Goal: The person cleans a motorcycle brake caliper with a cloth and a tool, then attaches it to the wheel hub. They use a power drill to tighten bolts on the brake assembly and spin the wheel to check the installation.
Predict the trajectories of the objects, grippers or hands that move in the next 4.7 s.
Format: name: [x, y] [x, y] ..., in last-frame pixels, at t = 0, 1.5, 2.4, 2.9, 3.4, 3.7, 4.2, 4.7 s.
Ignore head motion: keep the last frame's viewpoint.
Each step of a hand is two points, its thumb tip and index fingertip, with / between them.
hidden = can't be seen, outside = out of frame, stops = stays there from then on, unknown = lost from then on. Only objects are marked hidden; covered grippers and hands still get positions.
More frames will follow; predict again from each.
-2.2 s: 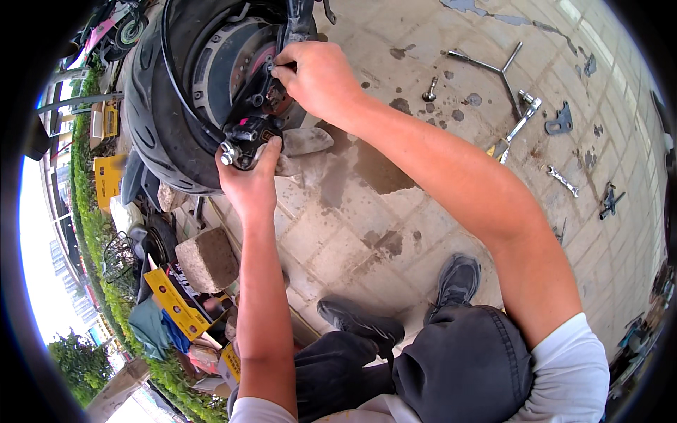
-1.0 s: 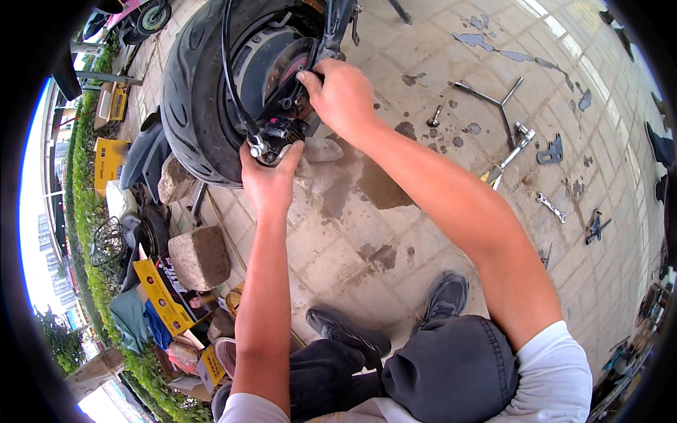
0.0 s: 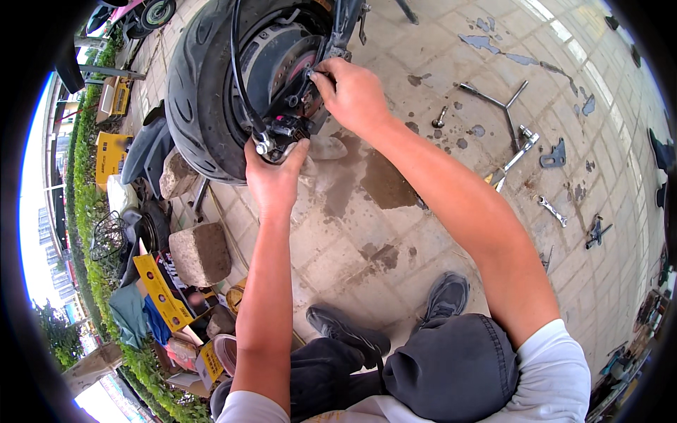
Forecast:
dirty grey cloth: [325, 148] hidden [323, 147] [312, 161] [301, 169] [290, 193] [306, 220] [294, 225]
right hand: [315, 78]/[323, 72] [311, 75]/[326, 74] [309, 76]/[321, 72] [304, 93]/[314, 91] [328, 181]/[331, 153] [318, 224]/[314, 185] [285, 230]/[301, 234] [300, 260]/[295, 248]

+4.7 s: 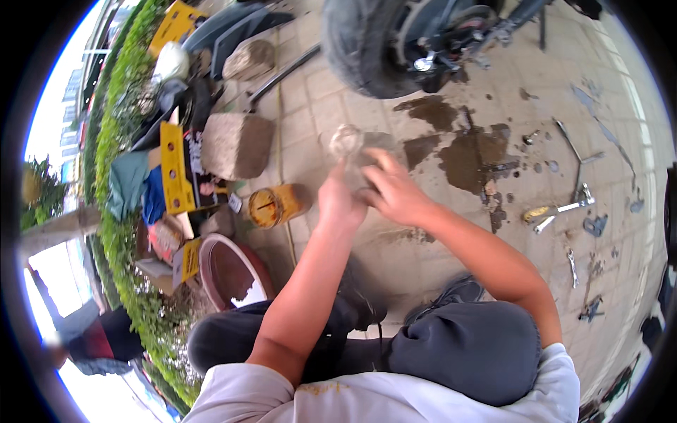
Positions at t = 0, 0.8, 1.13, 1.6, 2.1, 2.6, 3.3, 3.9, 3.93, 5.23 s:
dirty grey cloth: [360, 157] [327, 189] [308, 208] [318, 168] [266, 159] [315, 136] [315, 136] [315, 136] [315, 136] [327, 158]
left hand: [339, 162]/[353, 156] [312, 195]/[311, 190] [293, 211]/[293, 207] [303, 172]/[301, 175] [247, 125]/[237, 118] [278, 138]/[279, 131] [492, 275]/[502, 263] [478, 260]/[484, 254] [474, 258]/[481, 253] [307, 202]/[305, 194]
right hand: [362, 191]/[362, 177] [372, 211]/[375, 193] [379, 215]/[381, 199] [376, 215]/[378, 190] [393, 226]/[397, 202] [521, 283]/[527, 280] [497, 268]/[500, 264] [524, 319]/[528, 323] [524, 318]/[527, 323] [368, 198]/[376, 196]

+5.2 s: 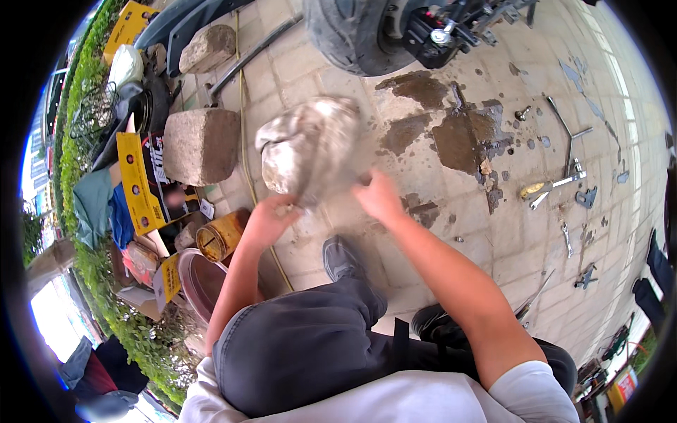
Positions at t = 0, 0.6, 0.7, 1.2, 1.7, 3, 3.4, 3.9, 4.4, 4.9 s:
dirty grey cloth: [310, 148] [339, 151] [336, 141] [309, 198] [303, 202] [314, 225] stops
blue cordless impact wrench: [500, 340] [500, 340] [500, 340] [500, 340] [500, 340] [500, 340] [491, 339] [502, 340] [522, 319] [523, 300]
long metal socket extension: hidden [338, 160] [331, 166] [352, 196] [317, 187] [414, 201] [478, 219] [483, 248] [507, 262] [532, 265]
left hand: [291, 200]/[287, 191] [301, 156]/[299, 152] [308, 163]/[308, 155] [293, 154]/[302, 158] [287, 153]/[295, 160] [434, 189]/[425, 188] [467, 229]/[473, 218] [475, 256]/[481, 246] [500, 275]/[510, 270] [523, 286]/[533, 278]
right hand: [358, 188]/[365, 184] [347, 176]/[356, 168] [334, 178]/[343, 171] [335, 194]/[342, 191] [328, 201]/[334, 194] [551, 311]/[547, 318] [497, 338]/[494, 335] [509, 338]/[508, 332] [507, 333]/[523, 311] [522, 299]/[539, 277]

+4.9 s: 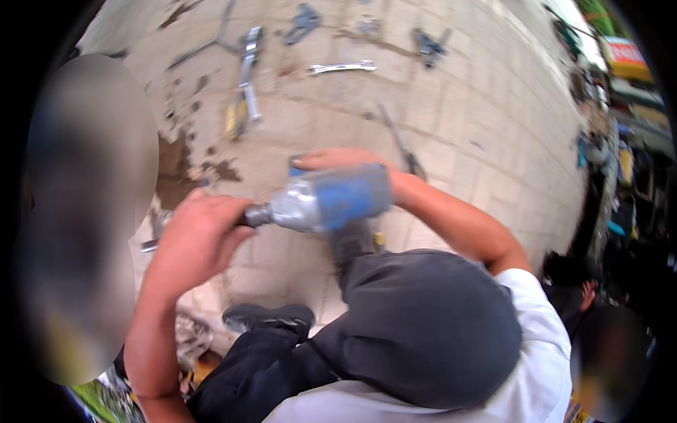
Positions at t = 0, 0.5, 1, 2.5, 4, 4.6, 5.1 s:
black brake caliper: [75, 249] [75, 249] [75, 249] [75, 249] [70, 250] [84, 237] [81, 239]
blue cordless impact wrench: [330, 198] [337, 166] [347, 169] [329, 161] [232, 187] [195, 179] [188, 183]
long metal socket extension: [212, 226] [227, 187] [233, 185] [208, 177] [128, 206] [105, 184] [102, 194]
long screwdriver with dark handle: [400, 143] [399, 134] [429, 123] stops
left hand: [250, 233]/[252, 210] [264, 192]/[267, 168] [274, 200]/[278, 163] [158, 205]/[166, 200] [75, 259]/[89, 246] [80, 266]/[99, 251] [73, 256]/[98, 240]
right hand: [326, 199]/[304, 167] [410, 164]/[416, 158] [401, 172]/[401, 164] [320, 186]/[312, 163] [233, 206]/[219, 193] [193, 196]/[183, 183] [185, 200]/[179, 191]

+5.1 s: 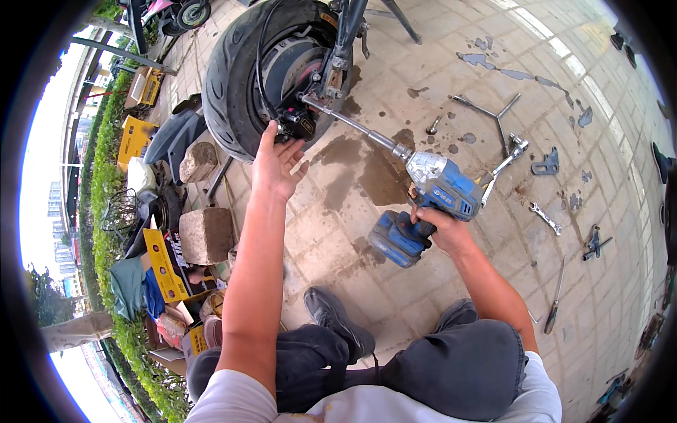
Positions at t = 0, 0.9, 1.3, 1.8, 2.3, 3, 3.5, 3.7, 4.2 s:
blue cordless impact wrench: [431, 203] [446, 182] [447, 182] [445, 178] [446, 175] [440, 174] [446, 172] [456, 165] [453, 163]
long metal socket extension: [357, 126] [358, 112] [356, 112] [354, 114] [354, 114] [348, 117] [351, 117] [369, 100] [368, 100]
left hand: [274, 123]/[296, 140] [275, 127]/[299, 139] [276, 127]/[299, 139] [276, 126]/[299, 138] [277, 127]/[301, 139] [190, 206]/[222, 213] [202, 194]/[230, 201] [202, 204]/[229, 209] [199, 218]/[224, 220]
right hand: [419, 211]/[418, 200] [438, 187]/[437, 173] [438, 187]/[437, 169] [432, 189]/[436, 171] [434, 189]/[435, 171] [428, 188]/[433, 163] [438, 187]/[448, 159] [446, 179]/[452, 157] [442, 174]/[447, 154]

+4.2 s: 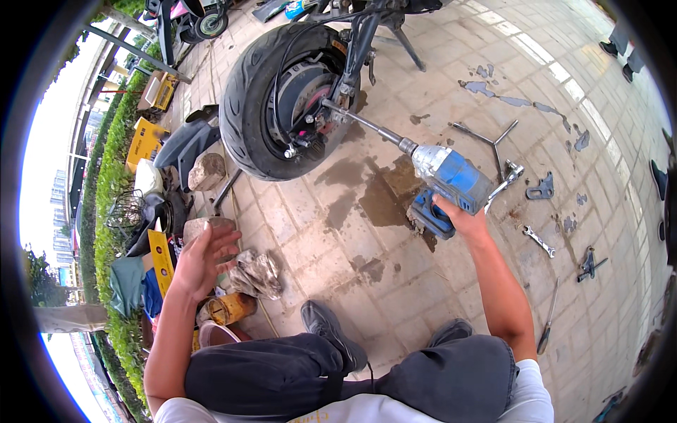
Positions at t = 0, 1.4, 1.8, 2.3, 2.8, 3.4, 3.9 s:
blue cordless impact wrench: [447, 187] [530, 287] [522, 344] hidden hidden hidden hidden
long metal socket extension: [370, 126] [507, 235] [503, 307] stops
motorcycle wheel with black tire: [286, 100] [287, 102] [291, 101] [332, 100] [306, 106] [310, 87] [303, 98]
left hand: [208, 223]/[231, 228] [239, 134]/[211, 123] [261, 100]/[229, 92] [313, 211]/[290, 196] [262, 193]/[235, 172] [264, 91]/[246, 79] [261, 155]/[230, 129]
right hand: [436, 197]/[442, 179] [522, 292]/[526, 283] [525, 357]/[526, 353] [562, 284]/[567, 275] [489, 312]/[494, 297] [446, 238]/[454, 211] [417, 213]/[424, 194]

